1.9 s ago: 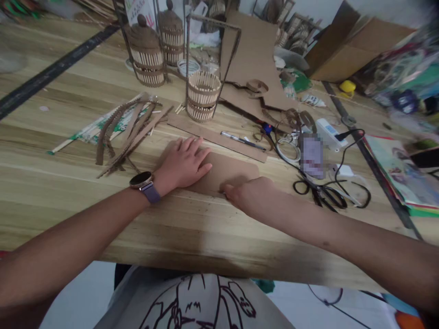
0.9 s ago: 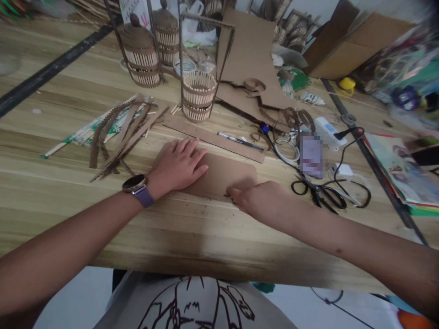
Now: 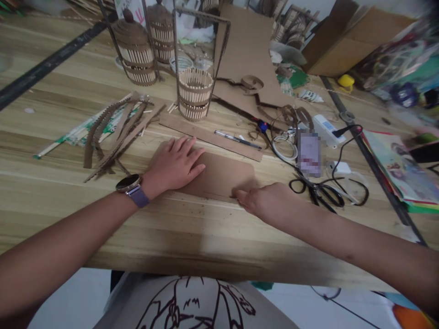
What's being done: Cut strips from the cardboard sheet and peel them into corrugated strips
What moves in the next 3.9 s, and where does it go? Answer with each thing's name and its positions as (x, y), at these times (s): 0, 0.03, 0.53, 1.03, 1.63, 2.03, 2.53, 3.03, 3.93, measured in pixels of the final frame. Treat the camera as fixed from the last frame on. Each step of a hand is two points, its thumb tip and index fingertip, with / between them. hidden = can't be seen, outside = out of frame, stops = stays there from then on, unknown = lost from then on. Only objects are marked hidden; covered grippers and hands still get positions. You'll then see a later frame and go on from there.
yellow and black utility knife: (234, 197) (234, 197) (242, 198) (251, 200) (265, 202) (260, 199) (199, 189) (200, 189) (214, 193)
left hand: (202, 166)/(202, 150) (203, 166)/(202, 151) (202, 166)/(202, 150) (201, 167)/(202, 151) (201, 167)/(201, 151) (201, 164)/(201, 149) (196, 154)/(200, 147) (199, 159)/(201, 149) (200, 162)/(202, 152)
right hand: (254, 198)/(246, 201) (255, 198)/(246, 201) (260, 199)/(253, 200) (268, 202)/(261, 203) (276, 203)/(275, 205) (260, 203)/(265, 198) (210, 188)/(209, 190) (217, 190)/(210, 191) (235, 195)/(224, 196)

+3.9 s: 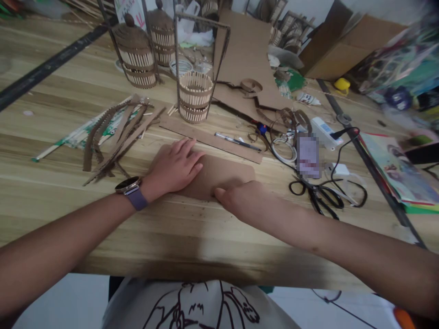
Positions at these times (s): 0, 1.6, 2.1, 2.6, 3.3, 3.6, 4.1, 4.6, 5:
rectangular brown cardboard piece: (206, 176) (202, 176) (200, 174) (200, 174) (198, 165) (199, 166) (199, 164) (199, 168) (200, 168)
yellow and black utility knife: (214, 196) (270, 205) (265, 203) (218, 189) hidden hidden hidden hidden hidden
right hand: (235, 197)/(224, 199) (280, 212)/(277, 208) (267, 208)/(271, 209) (218, 194)/(222, 190) (184, 182)/(188, 185) (190, 181)/(189, 183) (193, 186)/(191, 189) (202, 187)/(200, 190) (209, 188)/(206, 192)

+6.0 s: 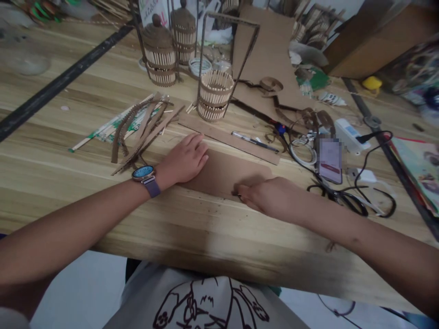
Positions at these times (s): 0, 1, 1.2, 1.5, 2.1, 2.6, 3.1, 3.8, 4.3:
rectangular brown cardboard piece: (215, 172) (215, 167) (214, 172) (219, 172) (217, 184) (217, 190) (209, 187) stops
yellow and black utility knife: (236, 194) (247, 197) (249, 198) (252, 199) (287, 217) (288, 202) (269, 197) (238, 172) (237, 173)
left hand: (206, 156)/(206, 150) (208, 155)/(206, 149) (208, 156)/(206, 149) (214, 163)/(208, 151) (232, 156)/(224, 161) (209, 219)/(200, 224) (216, 167)/(216, 150) (222, 161)/(224, 143) (230, 158)/(231, 137)
right hand: (249, 196)/(242, 197) (225, 186)/(218, 189) (251, 195)/(244, 197) (251, 206)/(251, 195) (260, 196)/(264, 195) (254, 190)/(251, 182) (239, 183)/(239, 178) (238, 174)/(240, 175) (246, 176)/(240, 177)

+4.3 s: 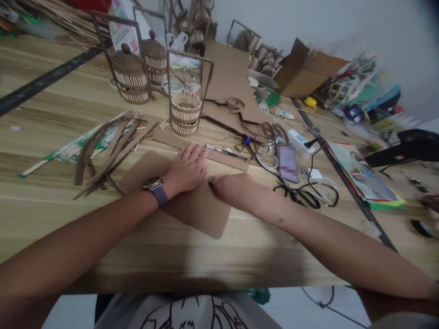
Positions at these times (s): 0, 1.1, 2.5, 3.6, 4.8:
rectangular brown cardboard piece: (187, 199) (186, 200) (184, 200) (187, 195) (201, 207)
yellow and black utility knife: (211, 183) (232, 195) (223, 190) (274, 197) (274, 197)
left hand: (205, 169)/(206, 149) (203, 168)/(204, 151) (205, 169)/(206, 152) (165, 199)/(185, 170) (178, 226)/(175, 226)
right hand: (220, 184)/(217, 186) (237, 200)/(237, 199) (234, 192)/(229, 194) (205, 216)/(214, 182) (236, 242)/(233, 241)

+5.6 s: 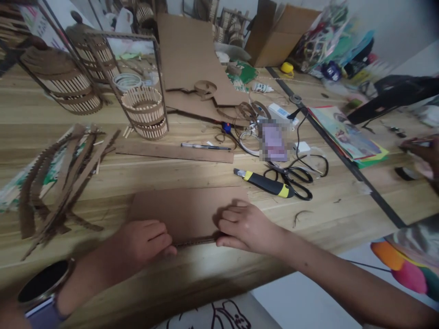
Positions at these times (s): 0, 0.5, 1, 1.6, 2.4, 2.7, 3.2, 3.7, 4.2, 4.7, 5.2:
rectangular brown cardboard piece: (189, 215) (190, 215) (189, 214) (189, 210) (183, 203) (182, 204) (180, 208) (176, 198) (176, 196) stops
yellow and black utility knife: (265, 184) (265, 184) (265, 184) (274, 182) (272, 210) (271, 215) (260, 207) (258, 202) (257, 204) (260, 213) (253, 200)
left hand: (173, 246)/(162, 250) (174, 223)/(185, 203) (207, 236)/(209, 200) (204, 232)/(206, 199) (196, 224)/(196, 193) (197, 222)/(195, 192) (208, 244)/(224, 221) (202, 219)/(217, 204) (200, 215)/(217, 204) (200, 215)/(217, 204) (200, 209)/(216, 197)
right hand: (215, 246)/(221, 232) (218, 222)/(206, 210) (221, 214)/(213, 198) (281, 178)/(268, 179) (270, 207)/(267, 212) (270, 211)/(266, 219) (266, 224)/(252, 198) (267, 212)/(251, 193) (265, 214)/(251, 196) (265, 221)/(253, 201) (258, 209)/(250, 191)

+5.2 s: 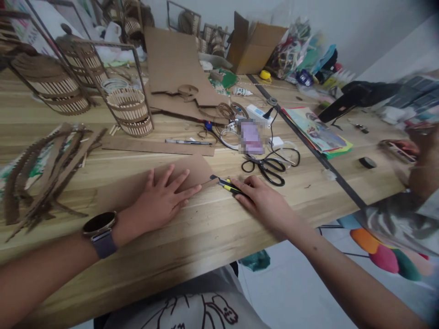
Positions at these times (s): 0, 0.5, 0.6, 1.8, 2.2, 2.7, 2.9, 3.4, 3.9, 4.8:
rectangular brown cardboard piece: (158, 187) (158, 188) (159, 189) (166, 187) (157, 218) (154, 218) (153, 218) (152, 219) (153, 218) hidden
yellow and black utility knife: (233, 189) (234, 195) (236, 197) (229, 194) (230, 186) (231, 187) (230, 188) (227, 190) (225, 197) (225, 197)
left hand: (184, 199)/(199, 187) (184, 199)/(199, 188) (184, 199)/(199, 188) (185, 197)/(199, 187) (190, 211)/(202, 185) unknown
right hand: (237, 196)/(230, 181) (237, 201)/(231, 186) (236, 202)/(231, 187) (231, 200)/(227, 183) (232, 192)/(225, 177) (231, 191)/(224, 178) (230, 192)/(223, 179) (228, 195)/(221, 183) (227, 201)/(220, 186) (226, 203)/(219, 187)

